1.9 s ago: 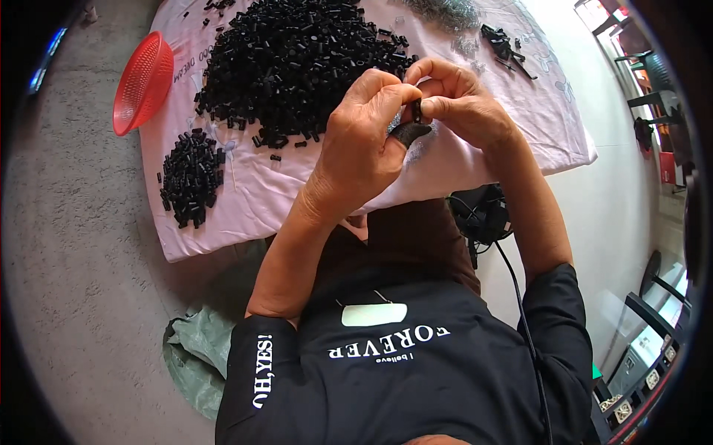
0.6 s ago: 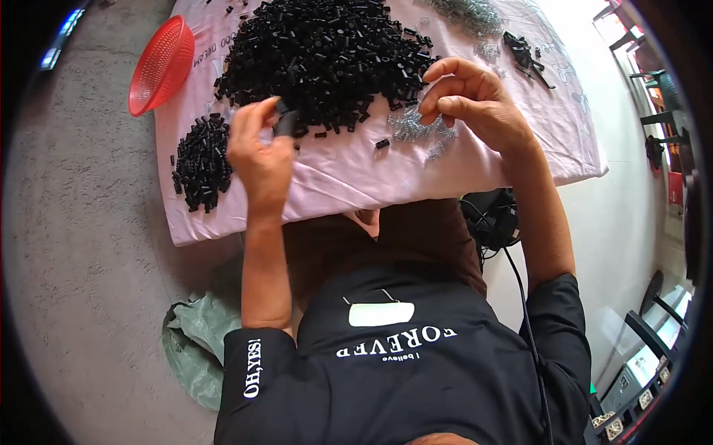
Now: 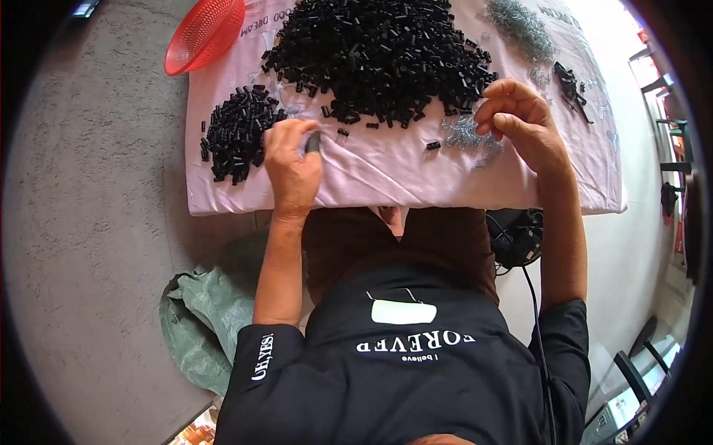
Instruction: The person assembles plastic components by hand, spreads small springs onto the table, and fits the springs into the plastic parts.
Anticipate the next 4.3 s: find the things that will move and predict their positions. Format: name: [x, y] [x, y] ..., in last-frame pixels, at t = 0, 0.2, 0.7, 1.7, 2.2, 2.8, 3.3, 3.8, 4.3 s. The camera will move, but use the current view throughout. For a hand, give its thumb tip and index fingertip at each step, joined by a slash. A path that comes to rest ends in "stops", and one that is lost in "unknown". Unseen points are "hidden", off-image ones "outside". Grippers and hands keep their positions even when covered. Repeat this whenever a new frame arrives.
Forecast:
small black plastic part: [325, 111] [325, 111] [322, 117] [462, 109] [465, 110] [464, 101] [470, 104] [480, 94] [480, 95]
left hand: [287, 151]/[289, 123] [330, 145]/[338, 127] [313, 132]/[320, 108] [437, 121]/[452, 103] [437, 118]/[453, 108] [442, 109]/[459, 98] [453, 107]/[467, 97] [411, 119]/[431, 107] [411, 126]/[427, 116]
right hand: [495, 118]/[484, 94] [495, 118]/[483, 95] [493, 118]/[480, 96] [483, 111]/[476, 101] [493, 96]/[486, 90] [478, 108]/[476, 95] [469, 118]/[468, 102] [481, 103]/[475, 90] [483, 101]/[477, 89]

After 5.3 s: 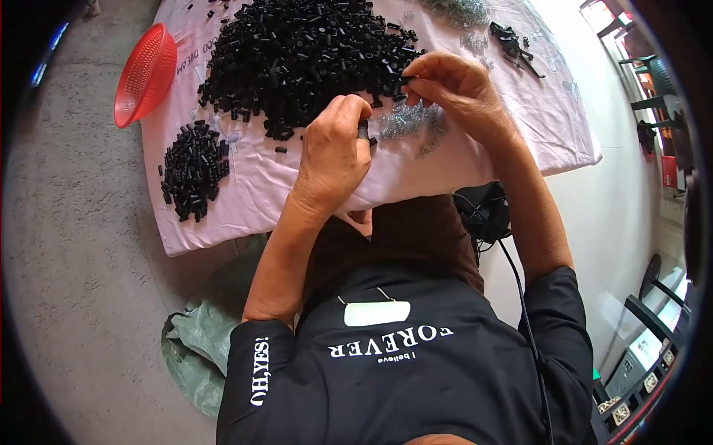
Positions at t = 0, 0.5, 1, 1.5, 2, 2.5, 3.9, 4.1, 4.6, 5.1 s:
small black plastic part: [407, 80] [405, 83] [401, 91] [402, 95] [402, 95] [401, 97] [401, 99] [402, 98] [409, 96] [401, 97]
small black plastic part: hidden hidden hidden hidden hidden hidden hidden hidden [331, 120] [349, 114]
left hand: [353, 133]/[365, 116] [352, 132]/[365, 114] [365, 113]/[381, 91] [374, 115]/[390, 93] [371, 119]/[388, 95] [381, 112]/[388, 93] [384, 114]/[390, 101] [371, 112]/[379, 99] [320, 129]/[333, 106] [344, 126]/[361, 108]
right hand: [412, 86]/[403, 75] [412, 89]/[403, 78] [412, 91]/[400, 86] [412, 93]/[400, 87] [412, 97]/[401, 90] [412, 94]/[401, 89] [411, 102]/[401, 96] [412, 99]/[402, 93] [414, 97]/[404, 91] [415, 94]/[405, 88]

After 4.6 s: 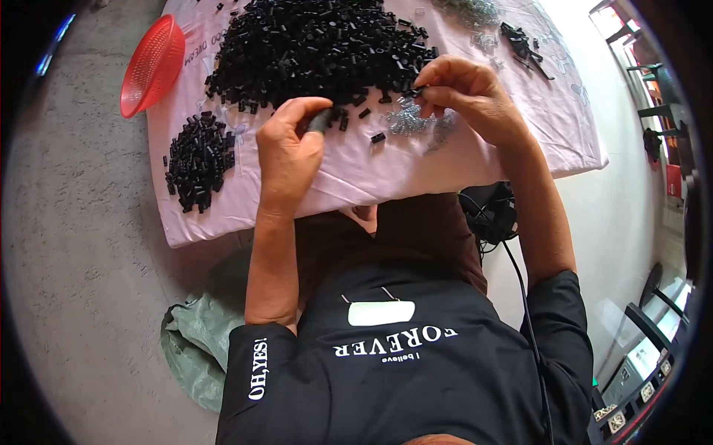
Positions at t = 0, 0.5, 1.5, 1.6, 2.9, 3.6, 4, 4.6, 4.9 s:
small black plastic part: [414, 92] [407, 93] [410, 93] [410, 93] [417, 104] [420, 110] [422, 111] [242, 137] [229, 135]
small black plastic part: [335, 115] [354, 109] [401, 97] [401, 97] [414, 110] [420, 114] [420, 114] [242, 137] [229, 135]
left hand: [324, 124]/[338, 101] [349, 121]/[366, 104] [382, 112]/[394, 94] [381, 111]/[393, 94] [411, 121]/[410, 85] [404, 125]/[430, 95] [392, 131]/[424, 98] [252, 148]/[249, 117] [238, 161]/[232, 140]
right hand: [420, 93]/[410, 87] [421, 90]/[411, 84] [419, 92]/[409, 88] [419, 92]/[409, 87] [423, 100]/[416, 91] [427, 105]/[416, 80] [425, 107]/[424, 89] [431, 102]/[418, 85] [437, 92]/[421, 83]

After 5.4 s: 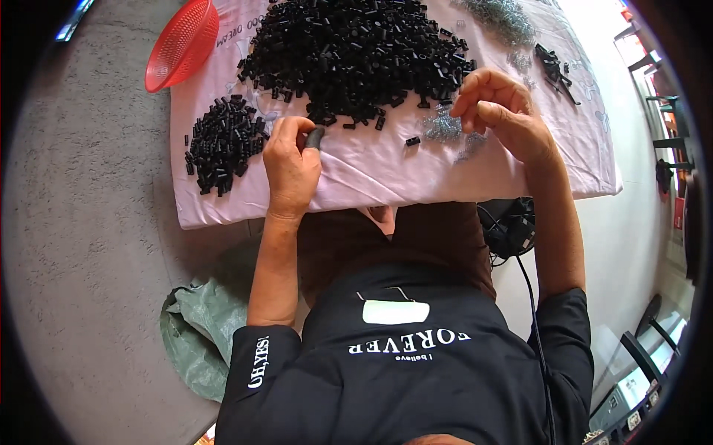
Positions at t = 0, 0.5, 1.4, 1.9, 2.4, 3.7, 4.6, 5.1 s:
small black plastic part: [315, 131] [346, 132] [408, 136] [411, 132] [449, 112] [452, 110] [459, 118] [461, 118]
left hand: [309, 146]/[316, 130] [331, 134]/[338, 108] [383, 152]/[402, 134] [380, 146]/[395, 130] [418, 132]/[435, 116] [402, 131]/[414, 119] [435, 127]/[438, 115] [379, 112]/[382, 106]
right hand: [481, 105]/[466, 94] [478, 109]/[461, 95] [473, 109]/[460, 96] [464, 116]/[455, 105] [452, 120]/[450, 111] [456, 112]/[451, 102] [457, 118]/[453, 110] [464, 117]/[459, 114]

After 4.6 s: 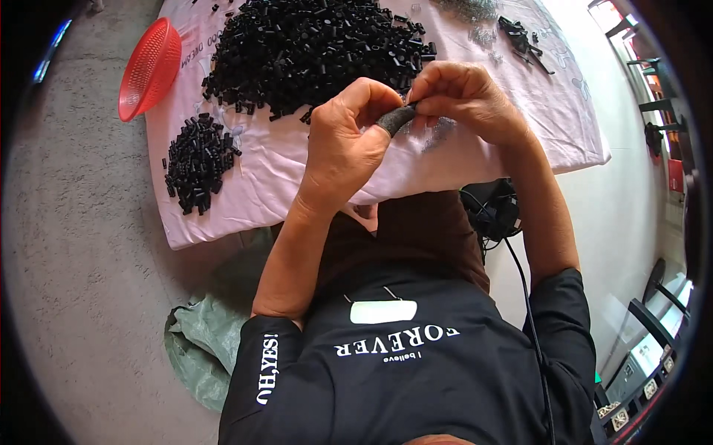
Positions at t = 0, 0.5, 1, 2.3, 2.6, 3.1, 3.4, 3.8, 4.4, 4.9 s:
small black plastic part: hidden [336, 144] [335, 144] [403, 114] [405, 113] [409, 120] [406, 121] [407, 119] [412, 122] [414, 118]
left hand: [396, 118]/[396, 106] [337, 112]/[339, 105] [329, 157]/[326, 146] [388, 127]/[393, 116] [387, 122]/[393, 115] [390, 134]/[398, 126] [393, 132]/[397, 120] [382, 140]/[396, 123] [390, 142]/[404, 126] [400, 133]/[402, 116]
right hand: [418, 106]/[412, 98] [424, 104]/[419, 101] [421, 105]/[415, 100] [419, 110]/[413, 103] [420, 111]/[414, 104] [424, 116]/[422, 111] [422, 115]/[418, 109] [423, 115]/[420, 107] [429, 117]/[428, 114] [425, 114]/[413, 92]

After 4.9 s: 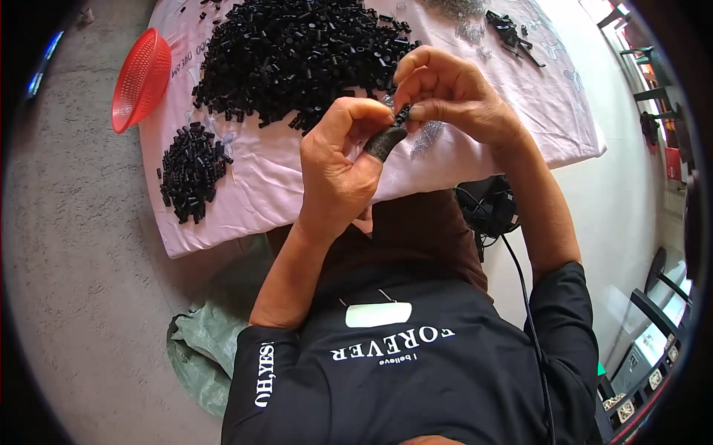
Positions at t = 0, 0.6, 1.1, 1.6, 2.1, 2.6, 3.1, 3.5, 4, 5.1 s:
small black plastic part: [404, 111] [407, 115] [406, 123] [408, 131] [410, 131] [413, 122] [411, 126] [407, 135] [417, 128] [318, 127]
small black plastic part: [400, 119] [402, 124] [402, 131] [404, 138] [408, 138] [408, 131] [406, 134] [405, 142] [417, 136] [318, 127]
left hand: [387, 135]/[388, 117] [398, 139]/[411, 100] [391, 145]/[412, 109] [385, 153]/[411, 119] [382, 151]/[417, 117] [396, 147]/[398, 126] [390, 147]/[395, 135] [403, 153]/[415, 121] [407, 144]/[415, 116] [356, 136]/[347, 115]
right hand: [412, 114]/[399, 92] [414, 115]/[384, 64] [412, 124]/[381, 70] [414, 135]/[379, 81] [418, 133]/[382, 81] [422, 126]/[388, 77] [420, 128]/[387, 79] [416, 147]/[380, 87] [420, 131]/[385, 82] [414, 107]/[391, 76]

